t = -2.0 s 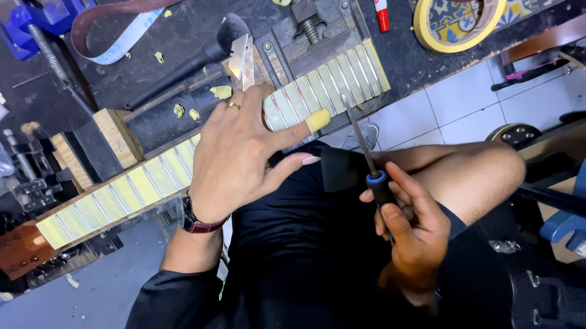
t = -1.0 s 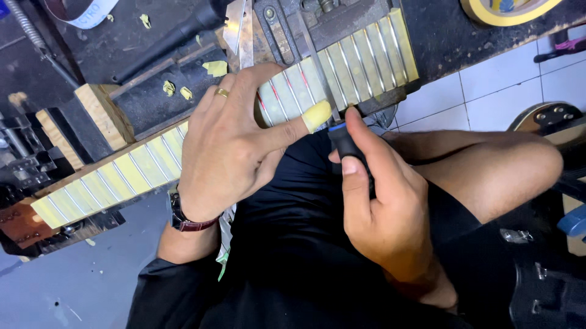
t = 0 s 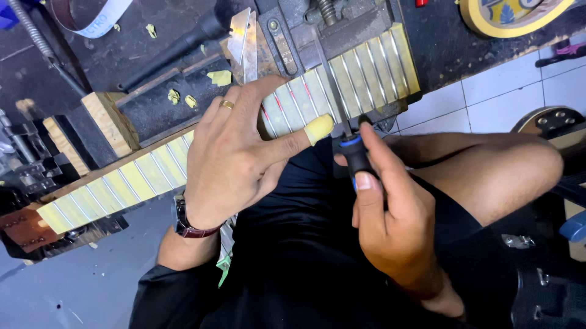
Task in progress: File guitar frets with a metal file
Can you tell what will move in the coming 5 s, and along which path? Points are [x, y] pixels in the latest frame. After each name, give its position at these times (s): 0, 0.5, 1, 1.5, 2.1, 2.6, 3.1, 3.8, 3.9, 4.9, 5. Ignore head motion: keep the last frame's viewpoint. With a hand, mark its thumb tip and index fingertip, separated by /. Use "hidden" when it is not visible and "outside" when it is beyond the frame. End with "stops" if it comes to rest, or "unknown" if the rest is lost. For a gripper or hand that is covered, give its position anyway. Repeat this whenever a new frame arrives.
metal file with black and blue handle: [345, 125] [349, 160] [339, 129] [356, 178] [346, 153] [355, 173] [358, 189] [346, 160] [354, 176] [351, 172] [345, 144]
left hand: [280, 123]/[321, 125] [278, 123]/[328, 118] [285, 119]/[329, 119] [280, 120]/[329, 120] [272, 119]/[328, 121] [294, 127]/[322, 134] [291, 125]/[331, 126] [283, 121]/[322, 123] [285, 121]/[323, 120] stops
right hand: [366, 174]/[364, 126] [367, 206]/[366, 173] [358, 187]/[357, 152] [370, 218]/[371, 184] [363, 204]/[362, 169] [378, 222]/[372, 181] [360, 218]/[361, 200] [356, 205]/[362, 175] [361, 215]/[369, 184] [364, 217]/[368, 185] [363, 202]/[365, 165]

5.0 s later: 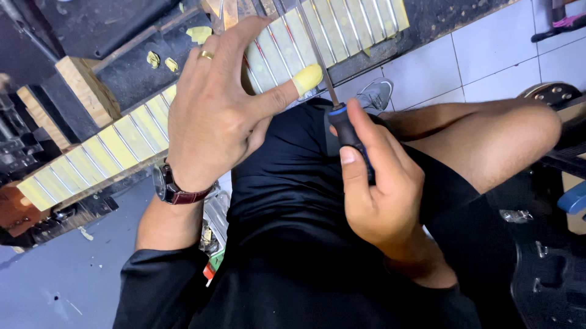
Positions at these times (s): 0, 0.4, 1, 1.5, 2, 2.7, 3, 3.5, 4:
metal file with black and blue handle: [332, 95] [351, 139] [355, 146] [355, 146] [355, 147] [346, 119] [342, 114] [328, 85] [319, 66]
left hand: [274, 76]/[313, 73] [276, 75]/[316, 71] [264, 76]/[303, 51] [249, 79]/[310, 65] [269, 80]/[306, 73] [273, 81]/[312, 78] [274, 82]/[306, 83] [270, 83]/[314, 71] [276, 82]/[311, 68]
right hand: [354, 156]/[354, 117] [373, 187]/[371, 145] [378, 184]/[373, 139] [376, 185]/[372, 140] [375, 189]/[374, 143] [366, 166]/[366, 120] [363, 162]/[365, 111] [359, 144]/[349, 96] [351, 128]/[342, 76]

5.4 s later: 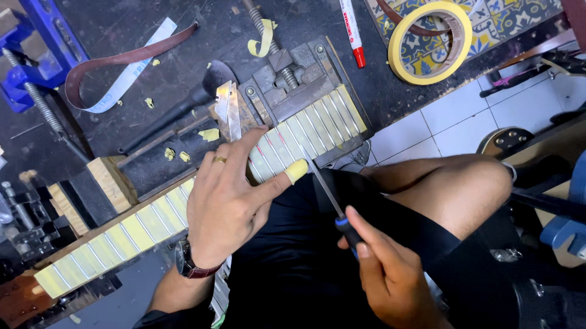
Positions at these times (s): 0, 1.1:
metal file with black and blue handle: [335, 207] [316, 179]
left hand: [263, 173]/[295, 172] [278, 171]/[281, 170]
right hand: [360, 243]/[347, 205] [340, 222]/[330, 181]

